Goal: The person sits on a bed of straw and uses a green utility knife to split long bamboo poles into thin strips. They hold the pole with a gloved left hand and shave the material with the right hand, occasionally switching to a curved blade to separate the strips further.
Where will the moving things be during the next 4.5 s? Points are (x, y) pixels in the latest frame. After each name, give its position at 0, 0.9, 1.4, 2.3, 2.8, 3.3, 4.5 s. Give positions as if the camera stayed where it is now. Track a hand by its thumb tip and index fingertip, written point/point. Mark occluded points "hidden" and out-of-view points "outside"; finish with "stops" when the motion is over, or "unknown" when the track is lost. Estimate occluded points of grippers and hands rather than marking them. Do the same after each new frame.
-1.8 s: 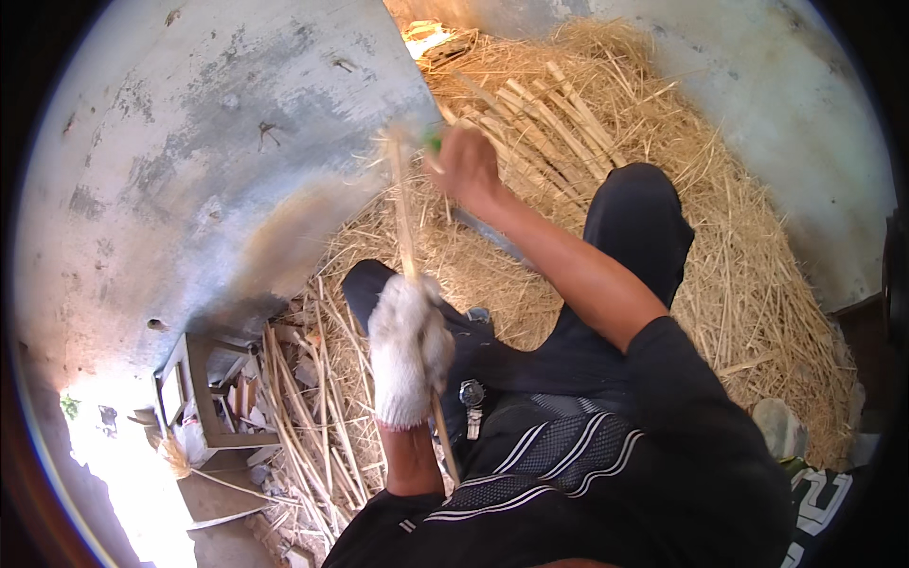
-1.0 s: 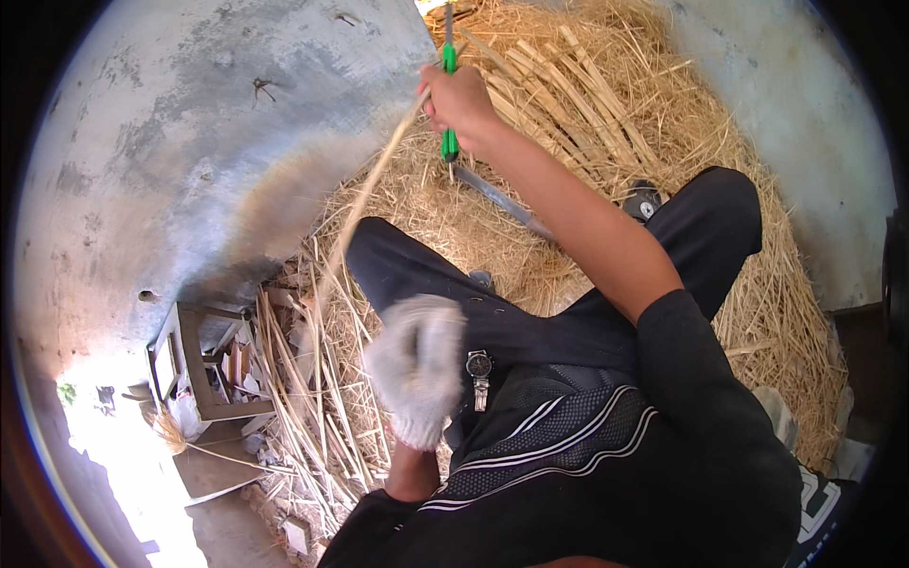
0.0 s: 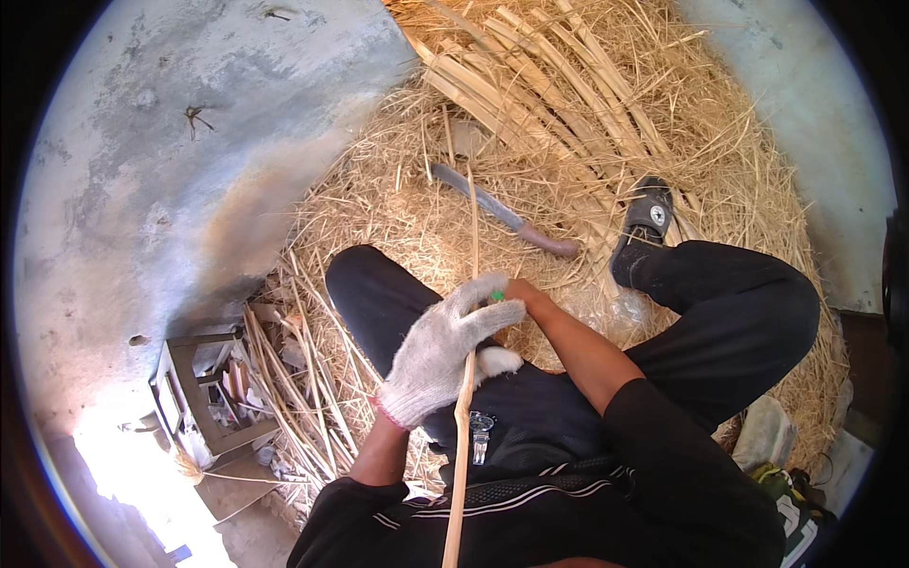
long bamboo strip: (470, 362) (331, 95) (352, 89) (376, 95) (355, 105) (326, 119) (330, 123)
machete with wooden handle: (504, 214) (563, 183) (493, 191) (504, 197) (486, 162) (486, 168) (494, 183)
left hand: (495, 335)/(499, 291) (263, 53)/(299, 76) (302, 34)/(325, 73) (300, 18)/(328, 54) (271, 41)/(299, 75) (246, 76)/(280, 96) (241, 90)/(274, 102)
right hand: (496, 297)/(506, 290) (594, 203)/(607, 204) (507, 226)/(525, 227) (515, 221)/(528, 233) (509, 209)/(518, 221) (513, 202)/(518, 225) (510, 215)/(520, 230)

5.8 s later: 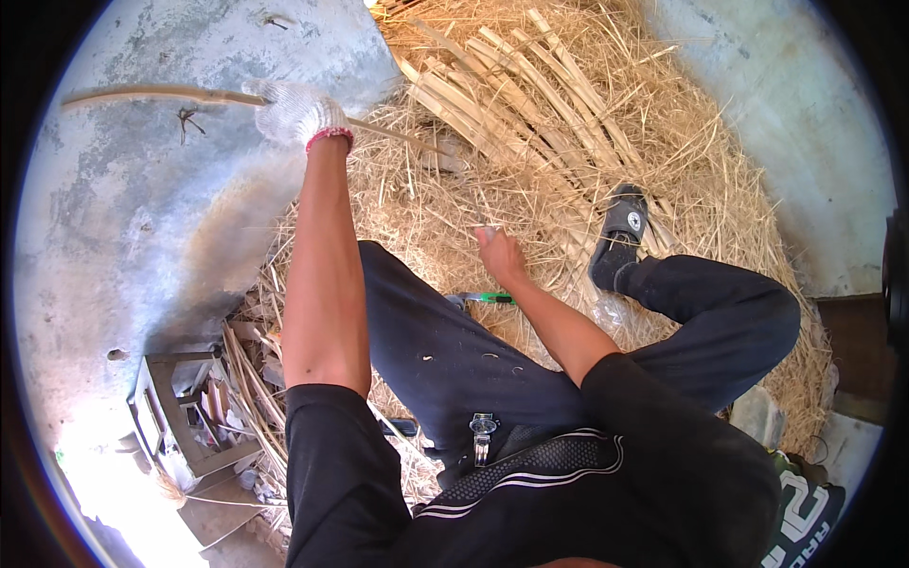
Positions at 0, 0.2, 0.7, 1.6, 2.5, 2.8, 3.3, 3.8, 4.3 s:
long bamboo strip: (305, 108) (305, 108) (328, 112) (362, 107) (344, 42) (319, 48) outside (311, 14) outside
machete with wooden handle: (480, 220) (482, 213) (427, 178) (436, 182) (484, 199) (449, 164) (449, 191) (446, 173) (411, 35)
left hand: (255, 82)/(273, 93) (251, 78)/(274, 89) (260, 57)/(280, 91) (282, 47)/(306, 61) (341, 9)/(366, 40) (328, 19)/(349, 49) unknown
right hand: (478, 226)/(493, 236) (482, 229)/(491, 238) (451, 218)/(460, 237) (441, 207)/(447, 219) (487, 219)/(498, 241) (458, 209)/(469, 223) (459, 223)/(467, 233) (448, 206)/(464, 220) (428, 158)/(429, 189)

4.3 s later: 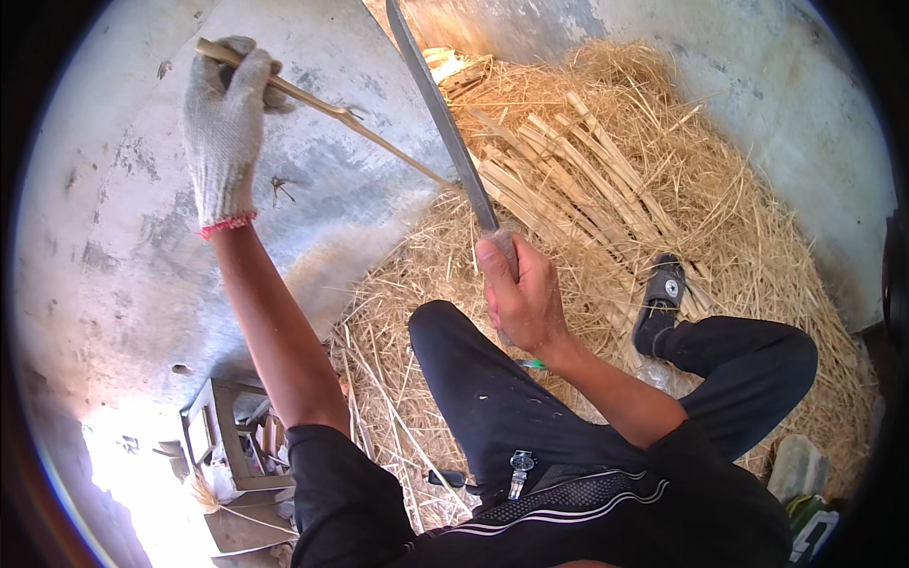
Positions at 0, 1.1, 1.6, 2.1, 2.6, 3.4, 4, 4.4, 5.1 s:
long bamboo strip: (352, 124) (401, 141) (406, 147) (406, 146) (434, 147) (396, 152) (395, 157) (390, 165) (386, 163)
machete with wooden handle: (459, 156) (448, 210) (457, 215) (478, 203) (498, 235) (446, 227) (428, 240) (440, 240) (455, 237)
left hand: (267, 55)/(266, 51) (338, 74)/(336, 74) (343, 71)/(336, 68) (260, 36)/(298, 45) (277, 45)/(289, 74) (300, 26)/(311, 53) (267, 59)/(293, 81) (263, 68)/(289, 89) (269, 95)/(279, 95)
right hand: (474, 248)/(478, 268) (470, 294)/(500, 302) (475, 294)/(506, 300) (502, 282)/(521, 297) (506, 303)/(525, 305) (471, 310)/(488, 307) (453, 329)/(482, 319) (460, 323)/(490, 319) (476, 320)/(496, 325)

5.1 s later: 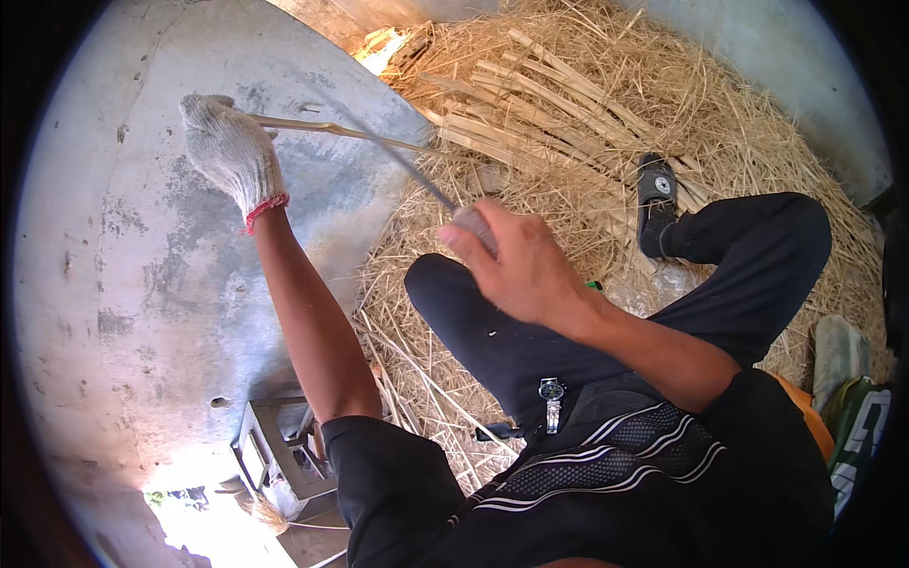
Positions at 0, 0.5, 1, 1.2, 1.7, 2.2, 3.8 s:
long bamboo strip: (337, 129) (330, 139) (313, 167) (322, 161) (319, 154) (328, 145) (307, 148)
machete with wooden handle: (409, 168) (396, 196) (442, 200) (372, 188) (373, 204) (449, 193) (544, 222)
left hand: (219, 107)/(227, 104) (200, 119)/(220, 119) (187, 156)/(206, 161) (182, 162)/(205, 159) (209, 131)/(210, 137) (186, 142)/(204, 135) (158, 161)/(195, 146)
right hand: (448, 235)/(476, 242) (434, 252)/(462, 250) (454, 237)/(470, 247) (411, 239)/(435, 253) (389, 248)/(418, 250) (442, 222)/(454, 232) (576, 239)/(592, 234)

